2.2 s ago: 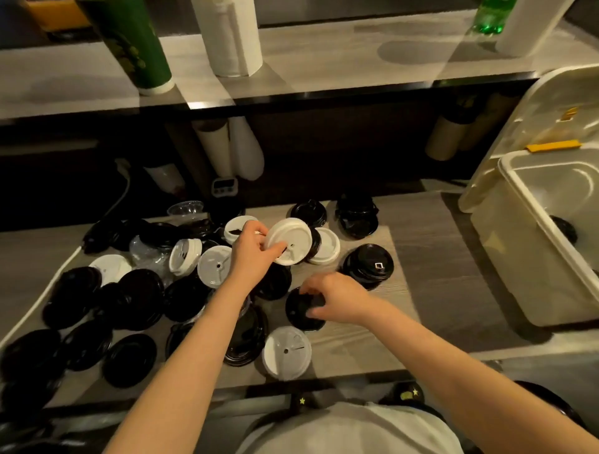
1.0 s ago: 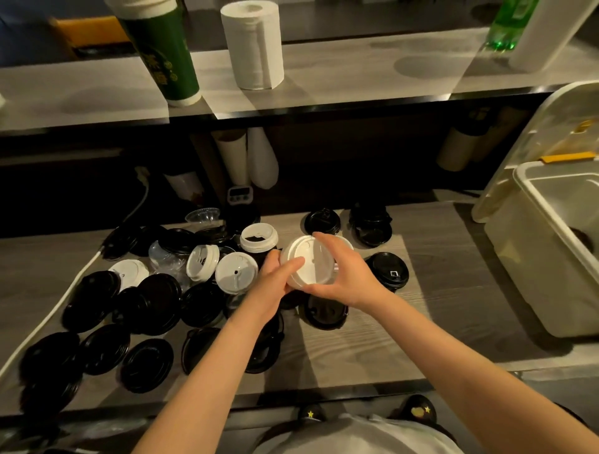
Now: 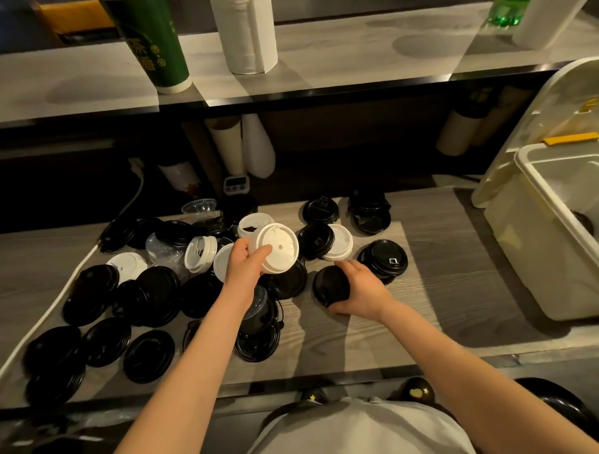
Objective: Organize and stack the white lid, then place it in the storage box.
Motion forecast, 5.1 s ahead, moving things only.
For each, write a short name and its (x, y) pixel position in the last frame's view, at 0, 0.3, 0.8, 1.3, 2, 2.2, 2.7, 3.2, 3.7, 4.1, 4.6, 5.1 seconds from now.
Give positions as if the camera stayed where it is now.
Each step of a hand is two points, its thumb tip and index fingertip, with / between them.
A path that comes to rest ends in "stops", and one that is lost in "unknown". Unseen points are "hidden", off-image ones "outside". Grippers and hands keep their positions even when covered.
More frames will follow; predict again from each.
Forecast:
white cup lid stack: (274, 249) (324, 222) (485, 165) (581, 162) outside outside outside (582, 239) (567, 246) (575, 242) stops
white cup lid: (278, 247) (329, 219) (491, 163) (588, 161) outside outside outside (584, 233) (569, 242) (577, 238) stops
black cup lid: (331, 286) (388, 234) (597, 167) (596, 211) (582, 223) stops
left hand: (269, 246)/(263, 237) (317, 217)/(308, 206) (472, 156)/(458, 148) (567, 153)/(550, 146) (581, 167)/(563, 159) (585, 170)/(565, 162) outside (579, 208)/(555, 174) (578, 208)/(555, 174) (575, 207)/(551, 174) (553, 205)/(533, 174) (411, 218)/(391, 203)
right hand: (328, 308)/(334, 260) (371, 254)/(393, 208) (571, 191)/outside outside/(594, 197) outside/(598, 261) outside/(593, 258) outside (582, 226)/(580, 220) (569, 234)/(571, 234) (577, 255)/(550, 225) (569, 230)/(551, 211) (466, 202)/(453, 191)

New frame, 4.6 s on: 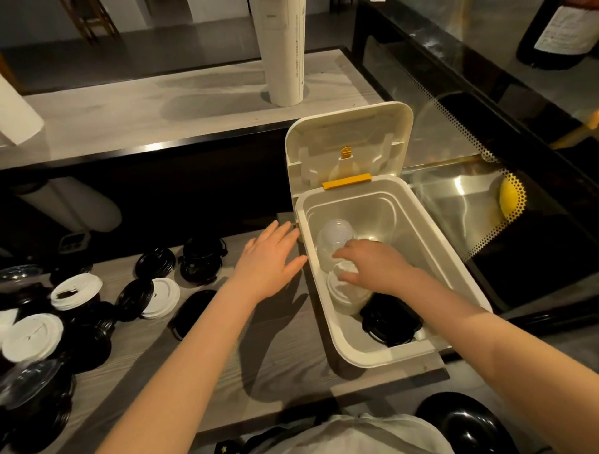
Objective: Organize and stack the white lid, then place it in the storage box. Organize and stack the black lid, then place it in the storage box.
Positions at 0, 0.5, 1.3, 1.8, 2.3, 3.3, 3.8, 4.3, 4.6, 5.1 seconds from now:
black cup lid: (195, 311) (195, 311) (181, 274) (118, 266) (103, 278) (318, 227) (333, 230) (354, 220) (383, 232) (375, 259)
black lid with stopper: (182, 325) (182, 325) (182, 325) (192, 318) (188, 297) (390, 306) stops
left hand: (305, 253)/(297, 222) (196, 274)/(190, 256) (154, 270)/(157, 262) (110, 267)/(120, 262) (100, 278)/(103, 274) (310, 226)/(311, 214) (324, 227)/(322, 213) (339, 219)/(336, 203) (336, 236)/(336, 216) (340, 244)/(336, 229)
right hand: (334, 273)/(329, 253) (235, 256)/(234, 242) (175, 302)/(187, 250) (174, 314)/(200, 277) (170, 315)/(195, 274) (399, 325)/(387, 281) (368, 280)/(375, 251) (365, 216)/(364, 199) (390, 221)/(383, 211) (376, 244)/(370, 240)

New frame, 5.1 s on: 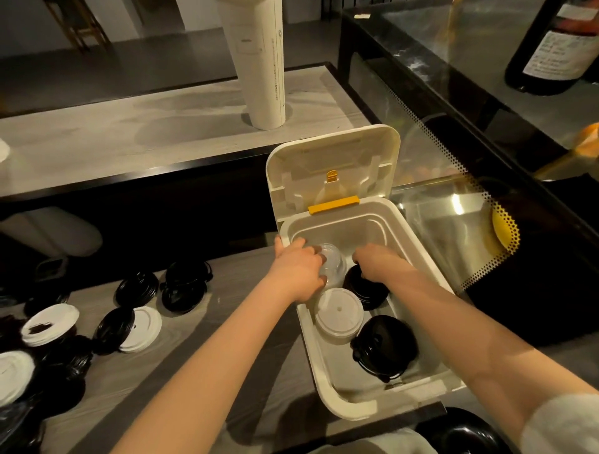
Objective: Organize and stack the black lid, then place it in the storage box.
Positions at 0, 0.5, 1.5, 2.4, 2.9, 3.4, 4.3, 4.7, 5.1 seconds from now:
black cup lid: (113, 330) (113, 330) (117, 325) (80, 314) (140, 283) (261, 265) (318, 266) (335, 272) (373, 260)
black lid with stopper: (183, 295) (183, 295) (179, 300) (138, 300) (214, 269) (368, 248) (387, 342) stops
left hand: (327, 272)/(323, 254) (273, 257)/(268, 232) (120, 340)/(113, 308) (78, 304)/(74, 291) (134, 278)/(123, 269) (250, 260)/(244, 248) (308, 257)/(302, 247) (324, 254)/(302, 237) (312, 271)/(305, 250)
right hand: (366, 268)/(361, 262) (312, 245)/(313, 222) (170, 333)/(182, 306) (149, 280)/(141, 291) (221, 270)/(228, 258) (370, 243)/(382, 222) (364, 279)/(354, 253) (340, 303)/(327, 234) (384, 273)/(373, 241)

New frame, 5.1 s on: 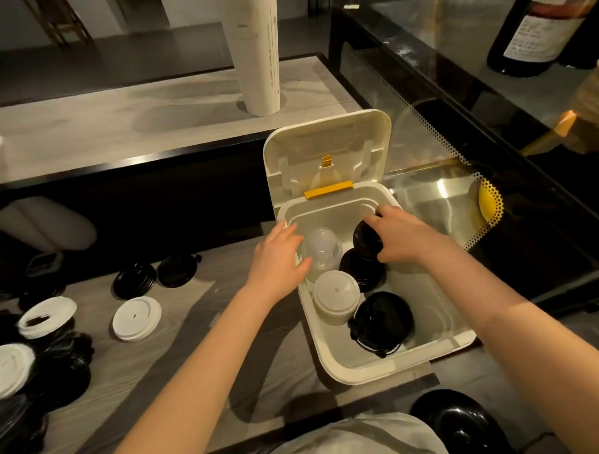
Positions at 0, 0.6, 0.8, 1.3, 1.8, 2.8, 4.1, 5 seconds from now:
black cup lid: (368, 241) (359, 264) (358, 266) (363, 264) (363, 264) (363, 264) (363, 264) hidden
black cup lid: (134, 281) (134, 281) (134, 281) (134, 281) (134, 281) (130, 272) (303, 243) (369, 251)
black lid with stopper: (177, 270) (177, 270) (177, 270) (177, 270) (177, 270) (183, 260) (379, 313) (384, 317)
left hand: (310, 252)/(302, 233) (310, 253)/(304, 239) (310, 254)/(304, 235) (207, 278)/(202, 251) (125, 294)/(116, 276) (137, 287)/(112, 263) (318, 268)/(289, 225) (318, 264)/(304, 231)
right hand: (379, 252)/(367, 223) (368, 273)/(357, 245) (367, 278)/(358, 252) (244, 256)/(240, 232) (177, 292)/(185, 273) (167, 276)/(196, 239) (387, 338)/(379, 284) (365, 247)/(358, 228)

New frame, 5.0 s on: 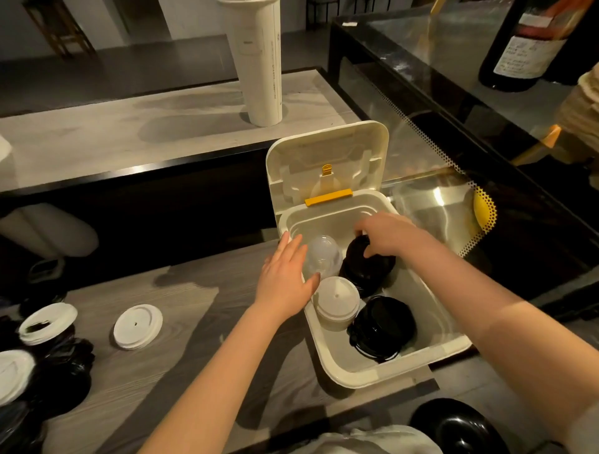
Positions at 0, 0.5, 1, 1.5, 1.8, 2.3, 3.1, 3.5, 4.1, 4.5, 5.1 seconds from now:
black cup lid: (369, 256) (363, 271) (358, 267) stops
black cup lid: hidden hidden hidden (73, 394) (73, 394) (76, 372) (104, 318) (38, 305) outside outside outside
black cup lid: hidden hidden hidden (105, 342) (105, 342) (98, 344) (86, 315) (82, 304) (59, 311) (17, 322) (49, 305)
black lid with stopper: hidden hidden hidden hidden hidden hidden (2, 369) (2, 369) (2, 369) (39, 361) (13, 315)
left hand: (319, 269)/(305, 237) (321, 269)/(306, 238) (211, 284)/(198, 256) (69, 363)/(51, 337) (46, 387)/(43, 380) (35, 359)/(36, 357) (27, 327)/(17, 321) outside/(5, 309) outside outside outside
right hand: (364, 253)/(357, 235) (361, 256)/(354, 245) (243, 267)/(242, 239) (109, 359)/(116, 332) (81, 372)/(96, 343) (70, 369)/(75, 363) (103, 305)/(104, 302) (36, 293)/(33, 289) outside/(4, 295) (50, 385)/(55, 338) (48, 316)/(48, 296)

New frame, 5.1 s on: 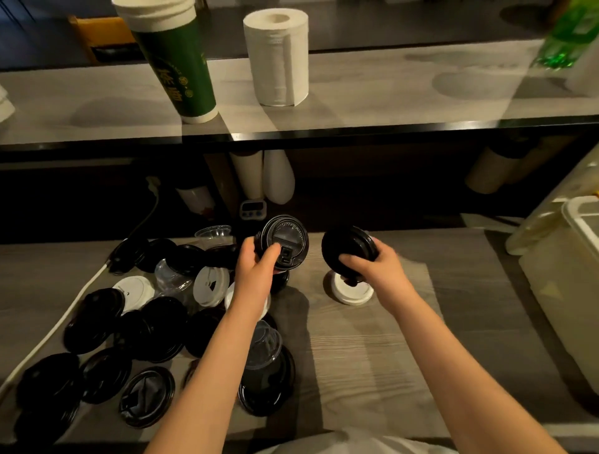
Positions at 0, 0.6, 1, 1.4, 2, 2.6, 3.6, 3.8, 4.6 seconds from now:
black cup lid: (285, 242) (472, 236) outside outside outside outside outside outside outside
black cup lid: (280, 244) (433, 238) (523, 241) (534, 252) (539, 254) (554, 261) (563, 252) (544, 254) (542, 260)
black lid with stopper: (349, 251) outside outside outside outside outside outside outside outside
left hand: (278, 244)/(276, 235) (468, 239)/(453, 214) outside outside outside outside outside outside outside
right hand: (339, 257)/(347, 239) (596, 239)/outside outside outside outside outside outside outside outside

